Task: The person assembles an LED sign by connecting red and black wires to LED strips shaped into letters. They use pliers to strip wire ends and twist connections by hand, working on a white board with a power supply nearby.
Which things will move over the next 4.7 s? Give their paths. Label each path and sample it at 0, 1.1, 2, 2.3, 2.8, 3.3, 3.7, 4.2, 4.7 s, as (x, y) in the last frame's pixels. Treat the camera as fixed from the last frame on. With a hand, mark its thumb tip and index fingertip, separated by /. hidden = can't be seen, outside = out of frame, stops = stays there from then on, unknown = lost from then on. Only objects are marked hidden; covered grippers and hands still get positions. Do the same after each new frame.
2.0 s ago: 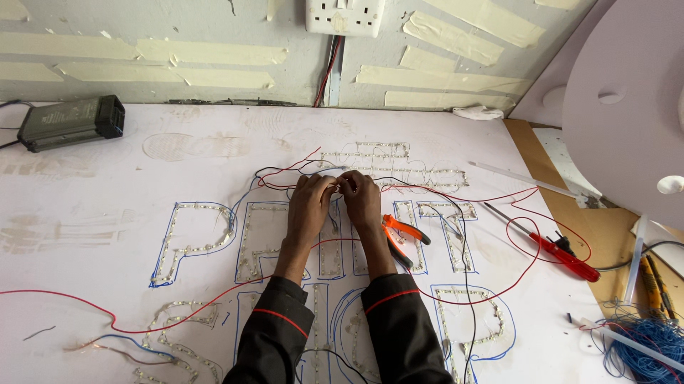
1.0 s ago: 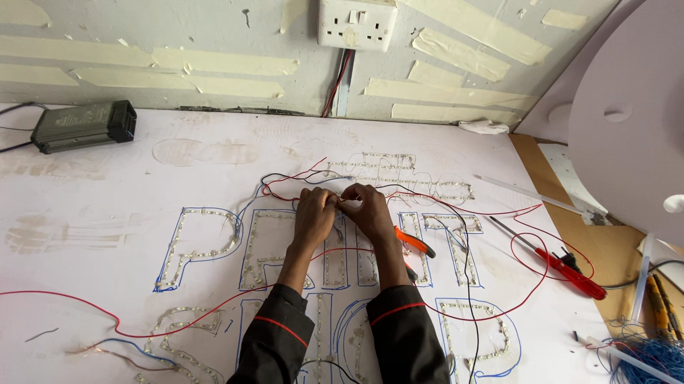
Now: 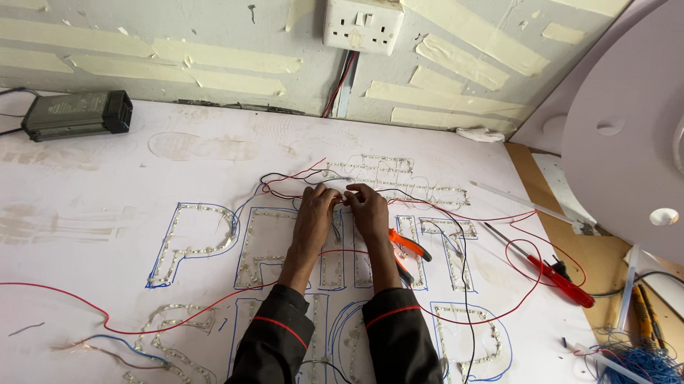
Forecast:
right hand: (346, 192)/(345, 189) (333, 202)/(338, 198) (343, 190)/(343, 194) (344, 190)/(342, 192) (348, 193)/(348, 187) (335, 206)/(340, 191) (334, 197)/(332, 195) (344, 190)/(341, 199) (338, 192)/(335, 189)

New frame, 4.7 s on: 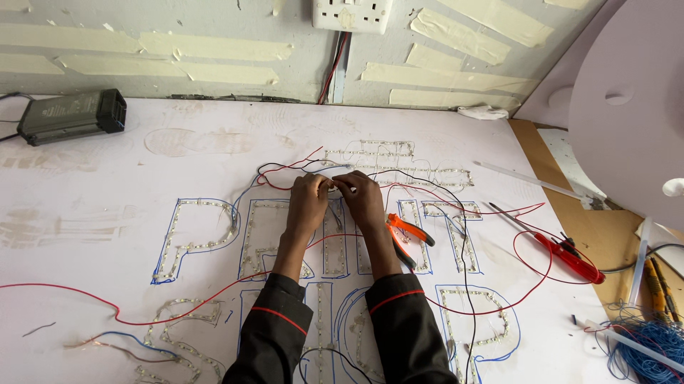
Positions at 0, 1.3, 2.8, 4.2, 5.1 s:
left hand: (328, 181)/(330, 186) (327, 172)/(328, 177) (356, 191)/(341, 175) (326, 193)/(328, 186) (328, 188)/(332, 184)
right hand: (335, 180)/(333, 177) (376, 172)/(368, 167) (353, 169)/(350, 185) (338, 193)/(337, 188) (337, 178)/(336, 174)

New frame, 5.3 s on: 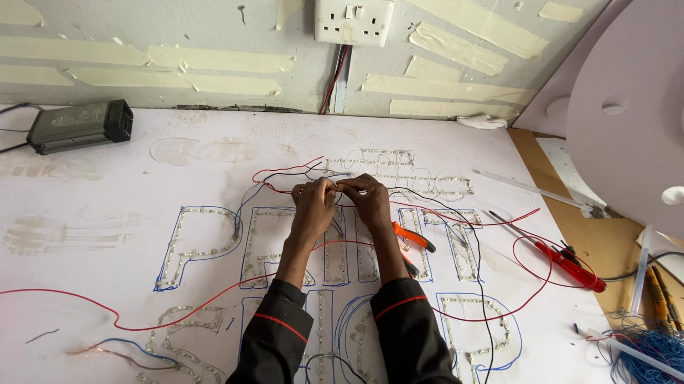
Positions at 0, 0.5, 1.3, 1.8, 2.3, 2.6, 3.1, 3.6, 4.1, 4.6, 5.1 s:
left hand: (332, 194)/(335, 190) (339, 198)/(337, 193) (341, 197)/(342, 194) (336, 195)/(335, 197) (335, 192)/(333, 198) (334, 191)/(335, 194) (339, 198)/(336, 186) (345, 197)/(349, 192) (336, 201)/(342, 201) (335, 199)/(337, 202) (337, 194)/(339, 197)
right hand: (338, 185)/(338, 180) (339, 186)/(340, 182) (342, 184)/(345, 184) (340, 206)/(347, 199) (334, 199)/(337, 196) (340, 194)/(338, 194) (343, 184)/(346, 187) (348, 182)/(350, 185) (343, 183)/(348, 179) (345, 196)/(349, 200) (338, 198)/(338, 201)

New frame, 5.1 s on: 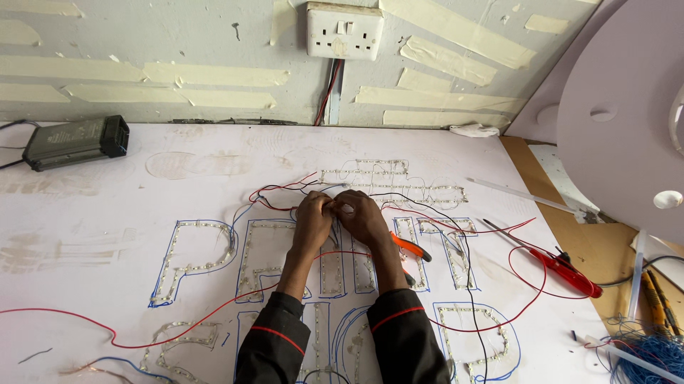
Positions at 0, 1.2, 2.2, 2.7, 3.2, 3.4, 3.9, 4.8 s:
right hand: (333, 208)/(333, 211) (338, 191)/(349, 187) (341, 200)/(338, 198) (344, 198)/(345, 199) (341, 197)/(345, 199) (337, 216)/(344, 207) (335, 206)/(335, 203) (340, 204)/(334, 202)

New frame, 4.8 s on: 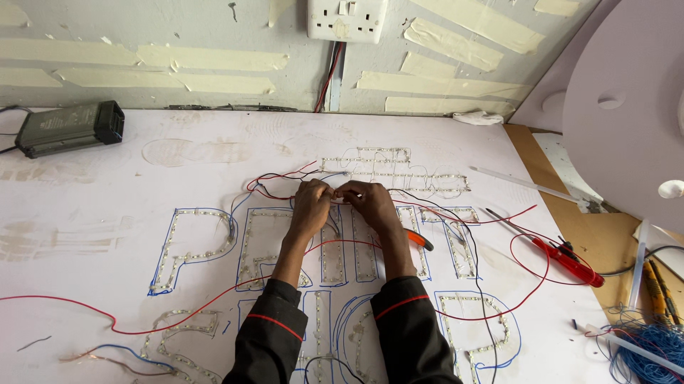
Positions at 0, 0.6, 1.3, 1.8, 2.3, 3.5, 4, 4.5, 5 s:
right hand: (341, 193)/(336, 191) (343, 184)/(344, 189) (349, 180)/(342, 183) (336, 200)/(334, 192) (339, 188)/(339, 190) (337, 184)/(338, 186) (342, 186)/(340, 193) (347, 189)/(342, 187) (338, 195)/(337, 189)

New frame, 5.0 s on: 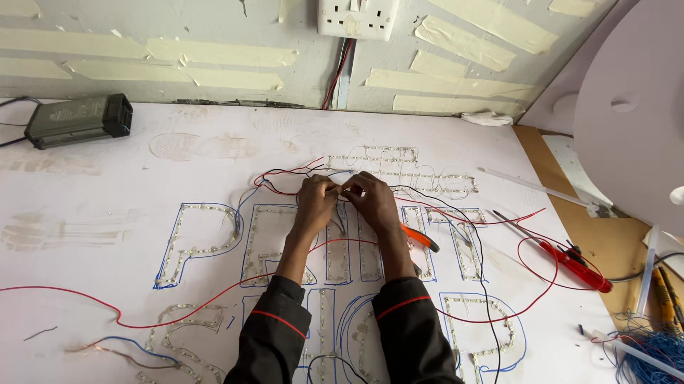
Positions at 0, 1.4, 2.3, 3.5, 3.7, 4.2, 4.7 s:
orange-handled pliers: (415, 237) (415, 237) (415, 237) (438, 212) (465, 208) (447, 208) (434, 213)
red wire: (341, 191) (350, 193) (364, 197) (370, 192) (371, 195) (375, 199) (375, 199)
left hand: (340, 189)/(338, 192) (348, 197)/(348, 193) (362, 184)/(365, 184) (367, 206)/(361, 199) (373, 202)/(367, 195) (380, 195)/(390, 214) (378, 207)/(395, 204)
right hand: (344, 194)/(343, 187) (357, 183)/(352, 179) (368, 186)/(366, 187) (413, 199)/(409, 203) (431, 193)/(420, 190) (418, 201)/(417, 195) (398, 209)/(394, 203)

